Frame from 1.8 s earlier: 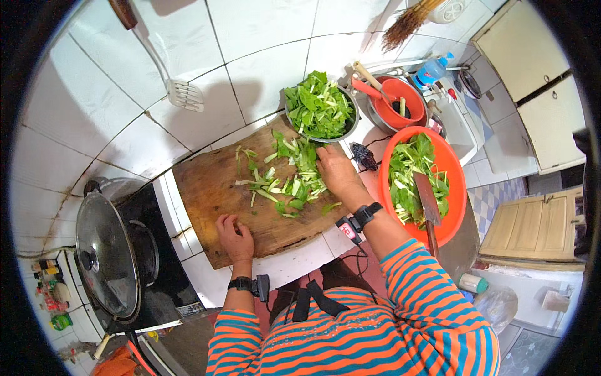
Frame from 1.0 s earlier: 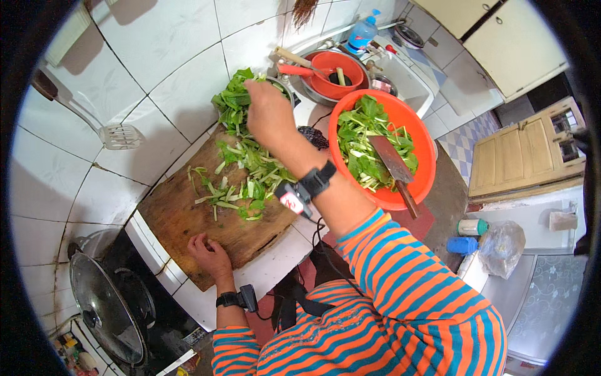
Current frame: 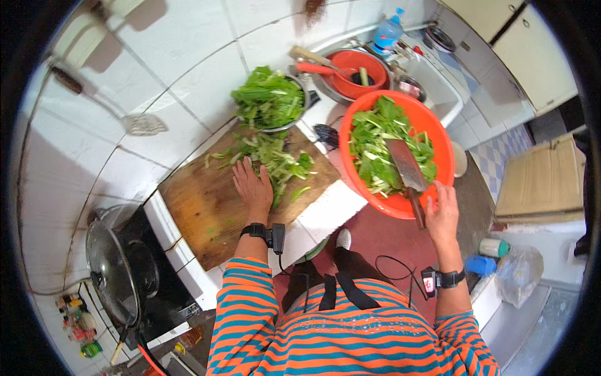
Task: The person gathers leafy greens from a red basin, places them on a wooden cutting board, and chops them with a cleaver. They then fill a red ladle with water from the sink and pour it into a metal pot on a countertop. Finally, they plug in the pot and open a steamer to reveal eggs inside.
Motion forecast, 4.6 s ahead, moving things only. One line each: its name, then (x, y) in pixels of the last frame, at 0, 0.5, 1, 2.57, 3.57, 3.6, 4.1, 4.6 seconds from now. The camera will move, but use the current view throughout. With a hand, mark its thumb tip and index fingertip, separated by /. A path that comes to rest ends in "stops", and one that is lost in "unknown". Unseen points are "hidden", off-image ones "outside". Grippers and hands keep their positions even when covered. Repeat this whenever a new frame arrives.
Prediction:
cleaver with wooden handle: (408, 168) (408, 166) (327, 178) (284, 160) stops
left hand: (264, 167)/(246, 158) (244, 176)/(238, 164) (238, 192)/(236, 175) (345, 166)/(345, 152) (381, 147)/(381, 153) (380, 147)/(380, 152) (380, 154)/(375, 159) (381, 151)/(383, 156)
right hand: (432, 199)/(437, 182) (410, 206)/(415, 181) (367, 234)/(354, 210) (391, 180)/(391, 140) (394, 172)/(381, 149) (393, 173)/(381, 150) (372, 133)/(365, 120) (383, 127)/(380, 126)

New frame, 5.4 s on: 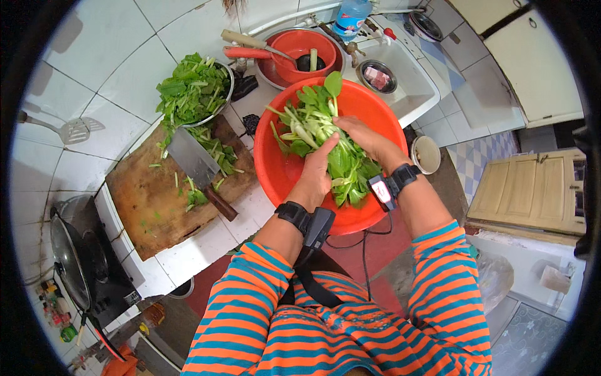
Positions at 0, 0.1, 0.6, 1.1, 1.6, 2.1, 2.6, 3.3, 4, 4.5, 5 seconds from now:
large bunch of leafy greens: (325, 139) (328, 136) (360, 111) (359, 86) (327, 69) (345, 109) (368, 122) (416, 107) (150, 180) (162, 183) (153, 197)
left hand: (338, 135)/(338, 135) (348, 138)/(341, 132) (385, 142)/(380, 123) (372, 136)/(370, 113) (340, 137)/(338, 117) (362, 143)/(360, 123) (378, 153)/(377, 135) (427, 150)/(414, 91) (150, 201)/(143, 175) (164, 197)/(157, 173) (143, 198)/(129, 162)
right hand: (334, 119)/(329, 123) (346, 120)/(338, 121) (390, 121)/(376, 108) (395, 118)/(380, 83) (369, 129)/(382, 90) (374, 130)/(354, 112) (390, 134)/(373, 121) (440, 135)/(421, 107) (159, 185)/(149, 175) (169, 207)/(180, 190) (194, 210)/(194, 197)

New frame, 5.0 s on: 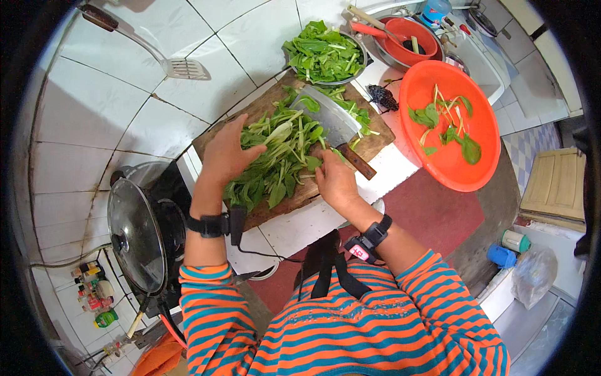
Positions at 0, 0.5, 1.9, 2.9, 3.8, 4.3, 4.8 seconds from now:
small handful of leafy greens: (446, 123) (446, 123) (414, 110) (422, 138) (440, 141) (434, 141) (467, 95)
left hand: (266, 154)/(248, 115) (273, 180)/(268, 138) (311, 208)/(307, 177) (351, 192)/(354, 164) (427, 144)/(430, 127) (399, 151)/(404, 136) (410, 149)/(416, 130)
right hand: (321, 171)/(322, 158) (318, 184)/(315, 174) (414, 116)/(421, 102) (417, 145)/(414, 130) (437, 142)/(437, 129) (427, 138)/(430, 133) (474, 87)/(477, 81)

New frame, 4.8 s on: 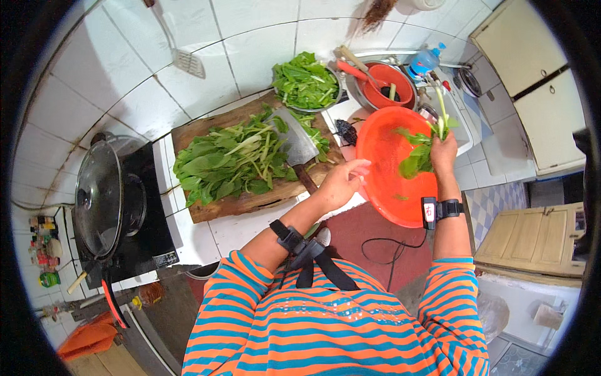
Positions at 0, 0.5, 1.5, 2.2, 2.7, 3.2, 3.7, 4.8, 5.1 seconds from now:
large red plastic basin: (404, 166) (404, 166) (404, 166) (404, 166) (408, 174) (462, 191) (495, 178) (513, 142) (480, 227)
small handful of leafy greens: (427, 143) (289, 140) hidden hidden hidden hidden hidden hidden hidden
left hand: (358, 179)/(368, 164) (238, 145)/(236, 118) (251, 152)/(242, 148) (181, 154)/(189, 131) (218, 159)/(230, 136) (225, 160)/(233, 140) (212, 178)/(217, 157) (199, 244)/(197, 224) (212, 299)/(208, 285)
right hand: (436, 136)/(440, 131) (298, 121)/(301, 122) (234, 178)/(239, 150) (434, 216)/(436, 220) (416, 220)/(412, 212) (453, 243)/(454, 236) (487, 219)/(492, 215) (513, 186)/(526, 187) (484, 252)/(482, 247)

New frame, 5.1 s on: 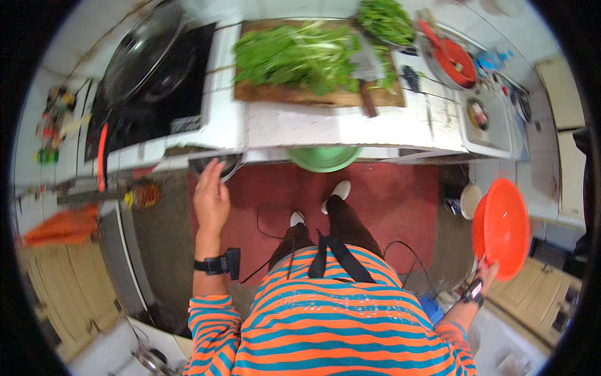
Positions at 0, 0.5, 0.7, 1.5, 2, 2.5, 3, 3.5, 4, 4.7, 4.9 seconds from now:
cleaver with wooden handle: (365, 62) (365, 62) (365, 62) (365, 62) (365, 62) (365, 62) (365, 62) (367, 60) (379, 45) (350, 42) (343, 45)
large red plastic basin: (501, 228) (354, 216) (251, 241) (140, 207) (139, 172) (143, 169) (143, 169) hidden hidden hidden hidden
left hand: (218, 184)/(221, 164) (207, 277)/(193, 263) (205, 281)/(211, 275) (154, 229)/(153, 227) (161, 176)/(156, 171) (176, 204)/(181, 204) (251, 148)/(236, 117) (314, 62)/(304, 66) (302, 50)/(297, 20) (307, 65)/(304, 37) (309, 71)/(304, 45)
right hand: (496, 257)/(495, 253) (401, 237)/(395, 235) (308, 235)/(303, 234) (247, 217)/(250, 205) (358, 287)/(366, 277) (356, 266)/(359, 258) (376, 128)/(381, 110) (356, 106)/(366, 92) (387, 95)/(393, 92) (356, 83)/(363, 89) (342, 86)/(351, 91)

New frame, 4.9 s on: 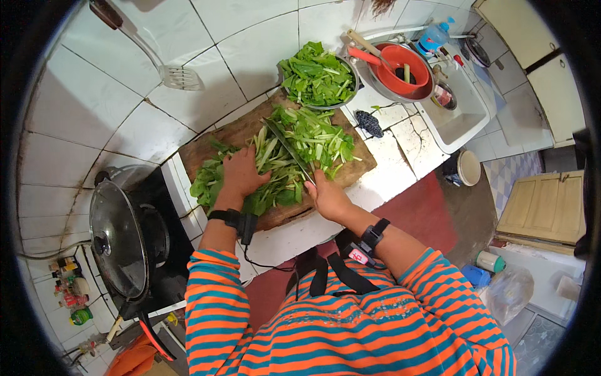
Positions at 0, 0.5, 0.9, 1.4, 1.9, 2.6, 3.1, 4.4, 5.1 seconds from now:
cleaver with wooden handle: (288, 148) (295, 147) (282, 166) (280, 153) (267, 145) (297, 178) (294, 153) (340, 151) (373, 148)
large bunch of leafy greens: (252, 169) (252, 175) (247, 180) (248, 177) (244, 180) (243, 184) (246, 181) (243, 184) (244, 175)
left hand: (269, 175)/(249, 147) (269, 172)/(247, 149) (277, 187)/(250, 153) (269, 185)/(249, 150) (272, 183)/(254, 158) (269, 178)/(250, 158) (268, 179)/(248, 155) (283, 177)/(265, 139) (300, 137)/(300, 131)
right hand: (308, 182)/(318, 179) (334, 201)/(337, 193) (311, 200)/(316, 186) (305, 180)/(316, 176) (290, 174)/(301, 171) (316, 213)/(324, 204) (327, 194)/(334, 183) (369, 195)/(372, 185) (390, 195)/(392, 187)

